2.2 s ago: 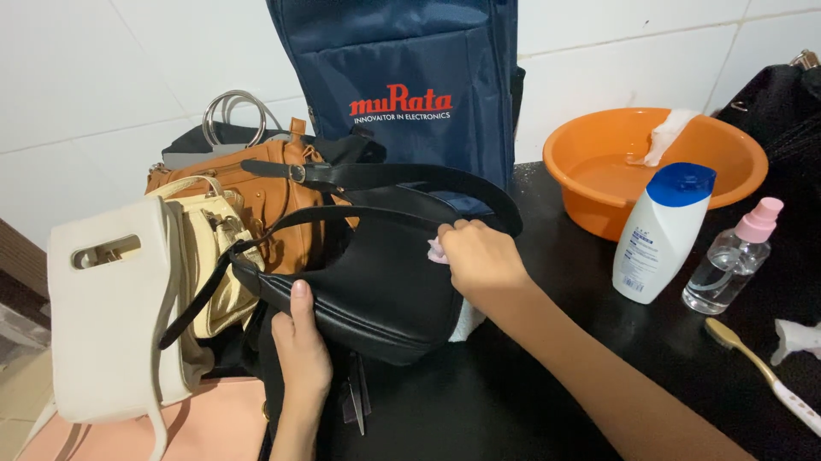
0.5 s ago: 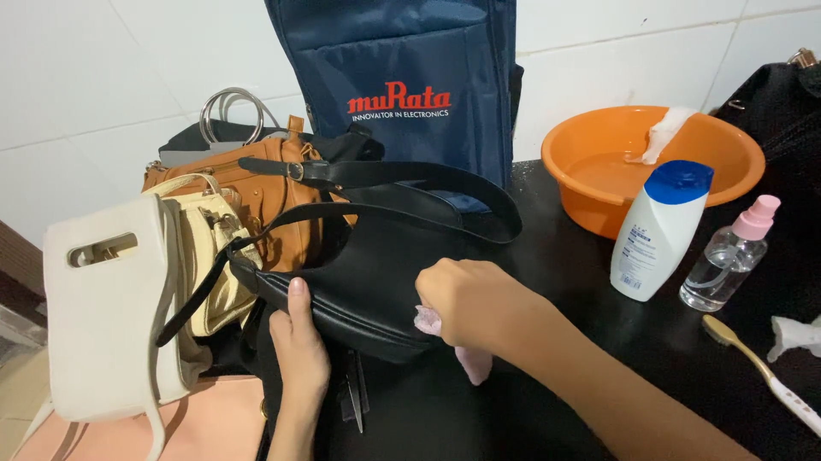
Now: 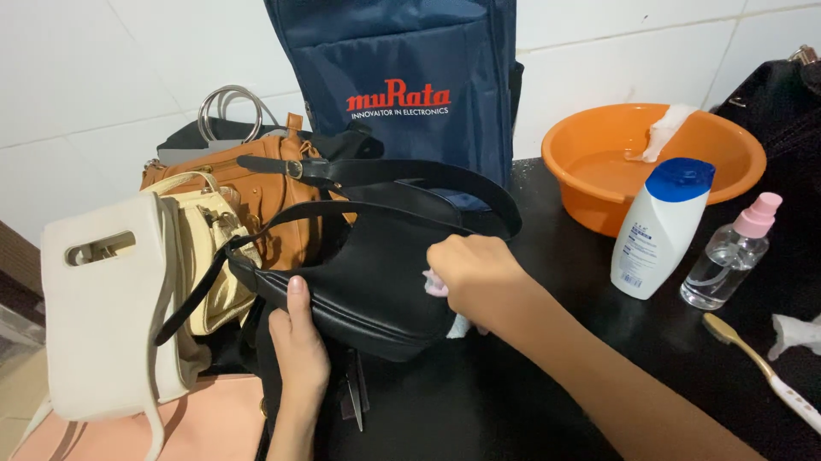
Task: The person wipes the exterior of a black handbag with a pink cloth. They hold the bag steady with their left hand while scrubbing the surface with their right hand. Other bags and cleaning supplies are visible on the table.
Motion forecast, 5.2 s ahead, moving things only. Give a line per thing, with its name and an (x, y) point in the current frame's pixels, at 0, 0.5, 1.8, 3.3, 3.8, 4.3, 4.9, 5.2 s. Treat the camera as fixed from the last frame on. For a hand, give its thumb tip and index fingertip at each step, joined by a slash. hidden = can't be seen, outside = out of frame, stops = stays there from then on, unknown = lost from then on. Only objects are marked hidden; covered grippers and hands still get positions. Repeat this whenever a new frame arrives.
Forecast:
pink cloth: (439, 286) (431, 279) (440, 296) (447, 327) (452, 342) (453, 341) (452, 314) (450, 299)
right hand: (481, 294)/(455, 290) (462, 280)/(445, 276) (483, 323)/(449, 290) (418, 309)/(445, 313) (423, 316)/(446, 330) (419, 318)/(447, 325) (448, 292)/(452, 295) (460, 283)/(444, 281)

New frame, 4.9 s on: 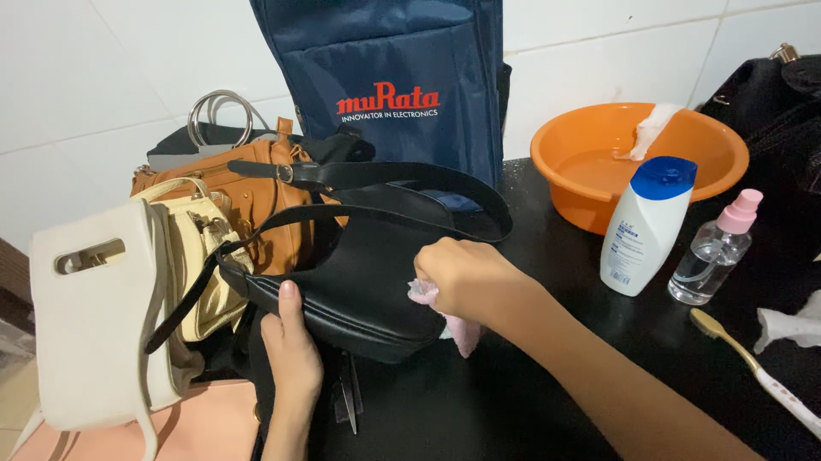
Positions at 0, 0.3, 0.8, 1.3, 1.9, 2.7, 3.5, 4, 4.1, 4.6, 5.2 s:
pink cloth: (444, 314) (442, 298) (443, 271) (445, 294) (454, 332) (442, 240) (445, 226) (440, 246) (438, 255) (433, 266) (439, 245)
right hand: (440, 292)/(444, 295) (452, 283)/(436, 281) (438, 255)/(445, 252) (490, 311)/(463, 297) (480, 342)/(456, 316) (469, 257)/(460, 245) (472, 243)/(446, 217) (463, 263)/(454, 256) (473, 267)/(457, 268) (479, 273)/(457, 277) (439, 246)/(446, 243)

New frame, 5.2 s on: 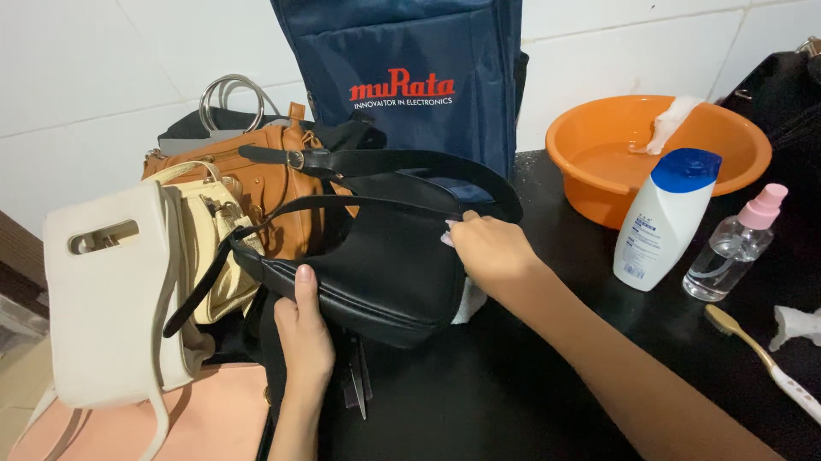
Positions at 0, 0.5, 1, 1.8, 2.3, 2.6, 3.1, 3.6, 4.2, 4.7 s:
pink cloth: (450, 237) (455, 223) (453, 233) (448, 255) (451, 241) (453, 231) (452, 228) (447, 256) (450, 231) (452, 230)
right hand: (451, 238)/(457, 235) (483, 238)/(466, 222) (464, 240)/(458, 222) (475, 253)/(453, 246) (473, 249)/(458, 233) (476, 248)/(462, 237) (476, 246)/(459, 224) (475, 261)/(460, 257) (453, 235)/(456, 224) (467, 237)/(461, 229)

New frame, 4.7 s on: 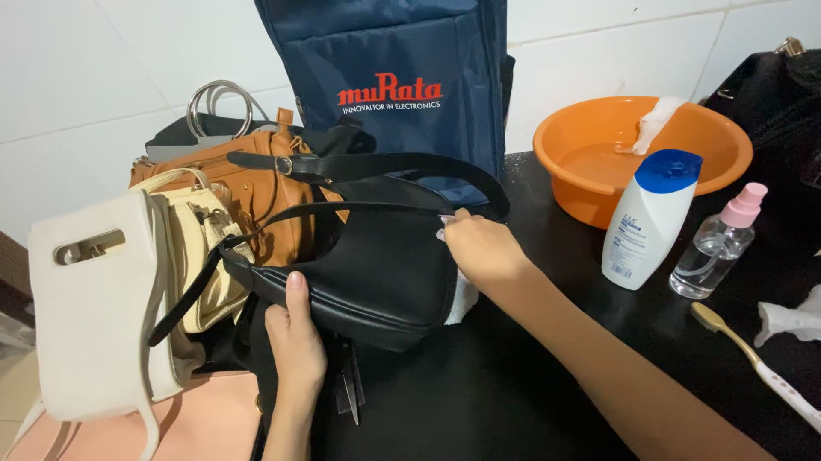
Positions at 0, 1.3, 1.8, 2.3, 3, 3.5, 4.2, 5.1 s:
pink cloth: (444, 232) (436, 270) (439, 244) (439, 252) (441, 308) (376, 267) (402, 251) (424, 224)
right hand: (458, 238)/(453, 231) (474, 277)/(454, 275) (470, 257)/(453, 248) (446, 257)/(452, 257) (448, 306)/(465, 316) (399, 276)/(361, 273) (436, 265)/(396, 257) (467, 251)/(408, 220)

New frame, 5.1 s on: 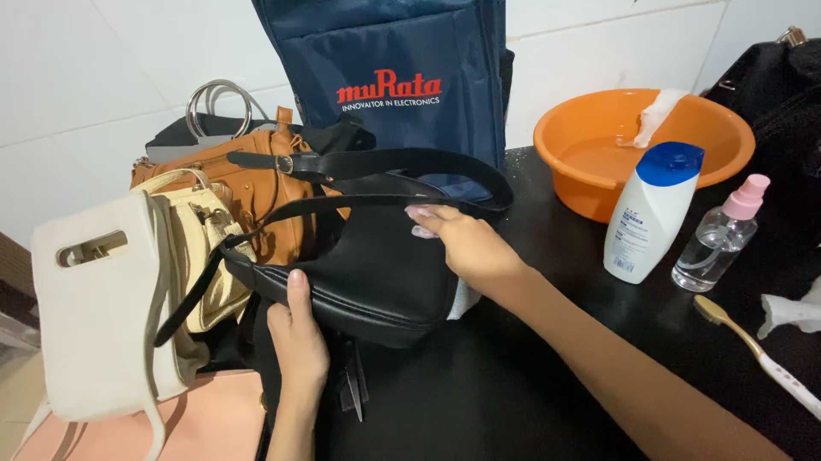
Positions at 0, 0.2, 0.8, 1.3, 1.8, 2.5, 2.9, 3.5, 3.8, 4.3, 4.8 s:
pink cloth: (423, 222) (397, 237) (394, 238) (415, 245) (410, 286) (425, 225) (416, 256) (396, 269) (410, 239) (419, 267) (379, 289)
right hand: (467, 247)/(408, 217) (436, 262)/(372, 230) (424, 252)/(375, 231) (445, 268)/(409, 253) (421, 296)/(414, 288) (456, 255)/(415, 219) (452, 274)/(428, 264) (429, 286)/(382, 264) (446, 265)/(399, 230) (415, 276)/(430, 272) (418, 307)/(372, 289)

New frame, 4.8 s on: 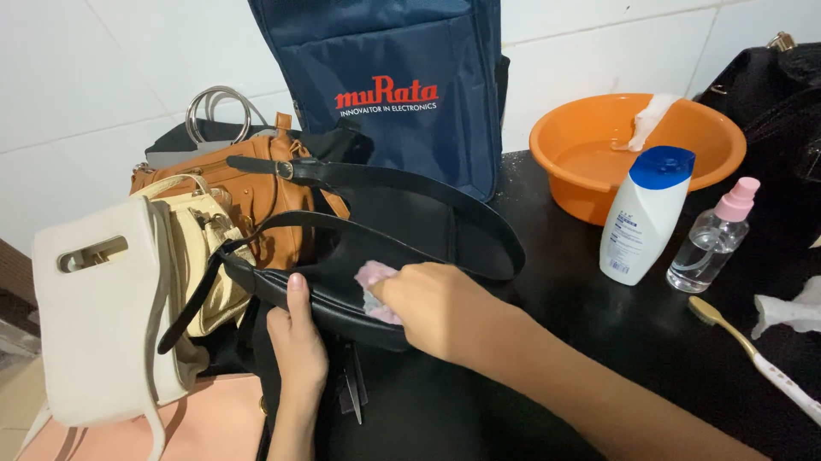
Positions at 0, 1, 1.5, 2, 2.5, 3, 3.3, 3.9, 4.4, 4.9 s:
pink cloth: (378, 292) (416, 268) (369, 293) (394, 263) (413, 301) (375, 288) (394, 286) (421, 306) (392, 326) (389, 313)
left hand: (295, 278)/(317, 311) (295, 280)/(314, 311) (295, 278)/(314, 314) (297, 278)/(309, 318) (295, 277)/(315, 313) (296, 279)/(308, 319) (296, 276)/(302, 324) (297, 277)/(312, 316) (296, 278)/(318, 314) (297, 277)/(319, 312)
right hand: (417, 309)/(372, 292) (409, 276)/(418, 261) (380, 294)/(360, 293) (414, 273)/(388, 237) (407, 282)/(409, 293) (390, 293)/(368, 272) (407, 286)/(389, 260) (429, 290)/(436, 293) (384, 312)/(367, 287) (379, 301)/(375, 271)

